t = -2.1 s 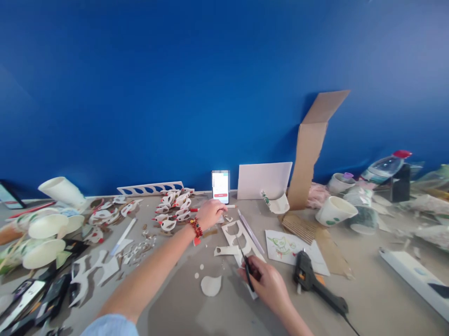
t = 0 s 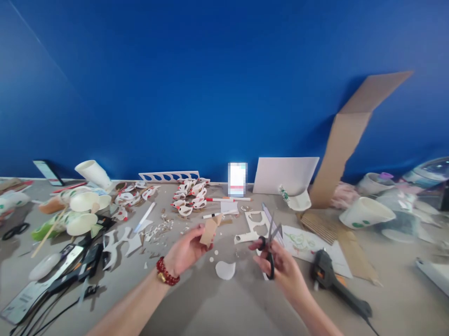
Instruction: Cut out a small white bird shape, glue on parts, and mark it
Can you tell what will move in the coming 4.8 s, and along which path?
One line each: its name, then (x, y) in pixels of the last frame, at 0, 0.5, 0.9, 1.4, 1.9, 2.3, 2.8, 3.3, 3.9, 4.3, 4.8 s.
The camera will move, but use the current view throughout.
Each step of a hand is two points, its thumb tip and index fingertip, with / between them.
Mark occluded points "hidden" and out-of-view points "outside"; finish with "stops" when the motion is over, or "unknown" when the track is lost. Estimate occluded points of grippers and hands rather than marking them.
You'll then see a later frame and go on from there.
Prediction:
black-handled scissors: (269, 247) (253, 209) (252, 210) (246, 220) (245, 220) (252, 211) (255, 209) (241, 236) (248, 217) (242, 220) (230, 233)
brown corrugated cardboard scrap: (209, 231) (234, 226) (235, 228) (228, 225) (229, 231) (231, 220) (229, 216) (227, 221) (218, 219) (212, 214) (204, 210)
left hand: (204, 230)/(207, 227) (223, 220)/(227, 223) (220, 227)/(227, 215) (224, 226)/(223, 230) (225, 229)/(227, 231) (221, 220)/(223, 217) (217, 217)/(219, 212) (223, 218)/(224, 231) (225, 222)/(225, 228) (220, 218)/(224, 218) (213, 213)/(217, 211)
right hand: (255, 255)/(256, 246) (240, 217)/(244, 217) (240, 218)/(246, 219) (235, 228)/(238, 221) (233, 232)/(236, 222) (239, 219)/(244, 215) (242, 217)/(246, 212) (240, 233)/(235, 226) (235, 223)/(239, 220) (233, 222)/(236, 224) (227, 241)/(230, 247)

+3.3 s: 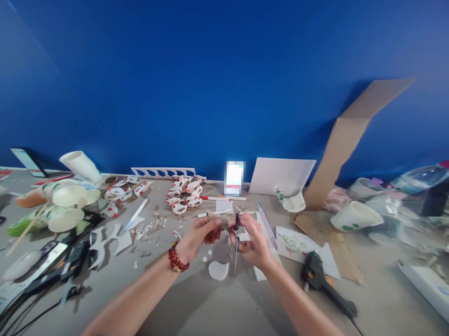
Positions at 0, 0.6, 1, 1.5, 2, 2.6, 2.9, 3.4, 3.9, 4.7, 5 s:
black-handled scissors: (237, 237) (245, 218) (239, 221) (227, 234) (226, 235) (227, 234) (227, 233) (226, 234) (227, 232) (224, 237) (224, 238)
brown corrugated cardboard scrap: (223, 221) (214, 219) (208, 215) (200, 209) stops
left hand: (219, 219)/(220, 232) (221, 223)/(221, 229) (217, 219)/(220, 219) (209, 213)/(214, 211) (212, 216)/(217, 214) (212, 215)/(216, 215) (212, 215)/(215, 217) (214, 219)/(218, 222) (212, 217)/(214, 223) (209, 216)/(208, 222) (210, 216)/(209, 223)
right hand: (236, 235)/(232, 227) (232, 224)/(236, 221) (230, 224)/(232, 224) (223, 243)/(226, 249) (222, 244)/(229, 249) (221, 242)/(233, 249) (220, 244)/(235, 250) (220, 242)/(233, 249) (219, 238)/(234, 248) (216, 248)/(225, 252) (216, 248)/(228, 253)

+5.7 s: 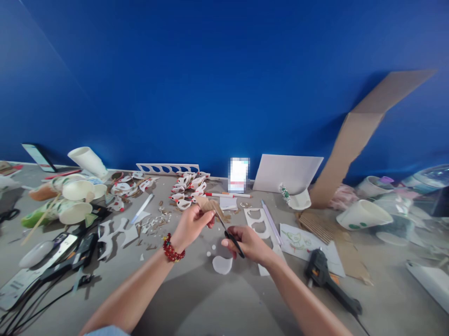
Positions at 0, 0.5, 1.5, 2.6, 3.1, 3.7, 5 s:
black-handled scissors: (228, 233) (228, 232) (226, 234) (222, 239) (225, 242) (226, 241) (225, 246)
brown corrugated cardboard scrap: (206, 204) (206, 204) (204, 205) (195, 198) (173, 229) hidden (173, 223)
tiny brown cardboard cutout: hidden hidden hidden hidden hidden (200, 233) (213, 231)
left hand: (215, 211)/(213, 219) (215, 211)/(211, 219) (215, 212)/(220, 196) (205, 205)/(208, 200) (165, 231)/(172, 223) (201, 229)/(201, 227) (213, 226)/(211, 231)
right hand: (221, 241)/(234, 248) (220, 239)/(236, 247) (218, 240)/(234, 248) (222, 242)/(227, 262) (222, 248)/(227, 261) (214, 251)/(219, 248) (218, 253)/(226, 263)

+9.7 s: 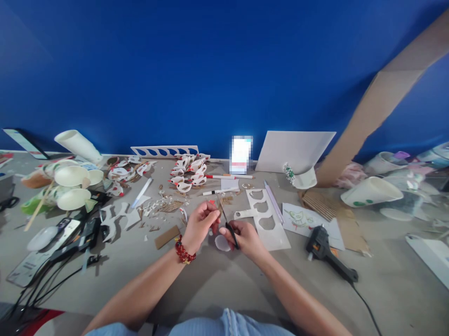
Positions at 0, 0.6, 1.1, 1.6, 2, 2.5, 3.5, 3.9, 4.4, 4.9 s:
black-handled scissors: (227, 225) (230, 223) (227, 228) (227, 228) (227, 228) (229, 228) (228, 228) (227, 229) (242, 216) (277, 268)
tiny brown cardboard cutout: (218, 214) (218, 212) (217, 212) (218, 212) (217, 211) (217, 211) (219, 214) (212, 216) (189, 206) hidden
left hand: (220, 211)/(216, 215) (220, 210)/(216, 214) (218, 210)/(214, 211) (219, 210)/(215, 212) (218, 209)/(214, 212) (218, 210)/(214, 212) (220, 213)/(215, 217) (214, 216)/(209, 220) (190, 207)/(194, 207) (221, 211)/(224, 213)
right hand: (219, 230)/(231, 241) (221, 226)/(235, 240) (218, 234)/(230, 242) (220, 235)/(232, 243) (219, 234)/(234, 242) (220, 234)/(236, 241) (220, 232)/(237, 239) (221, 231)/(239, 242) (237, 223)/(244, 228) (272, 279)/(284, 285)

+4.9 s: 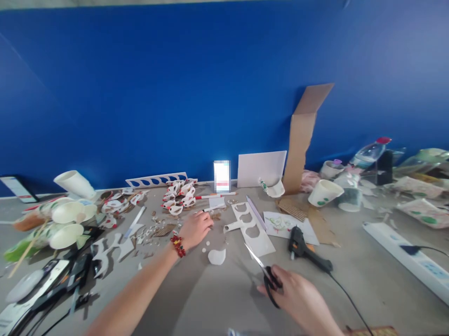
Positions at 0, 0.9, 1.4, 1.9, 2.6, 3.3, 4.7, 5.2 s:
black-handled scissors: (266, 272) (265, 280) (269, 291) stops
left hand: (211, 226)/(214, 228) (223, 262)/(221, 264) (218, 264)/(220, 260) (216, 262)/(216, 259) (212, 260)/(217, 257) (210, 261)/(219, 260) stops
right hand: (263, 283)/(274, 287) (281, 295)/(274, 279) (239, 268)/(236, 269) (227, 259)/(222, 259) (226, 254)/(224, 255) stops

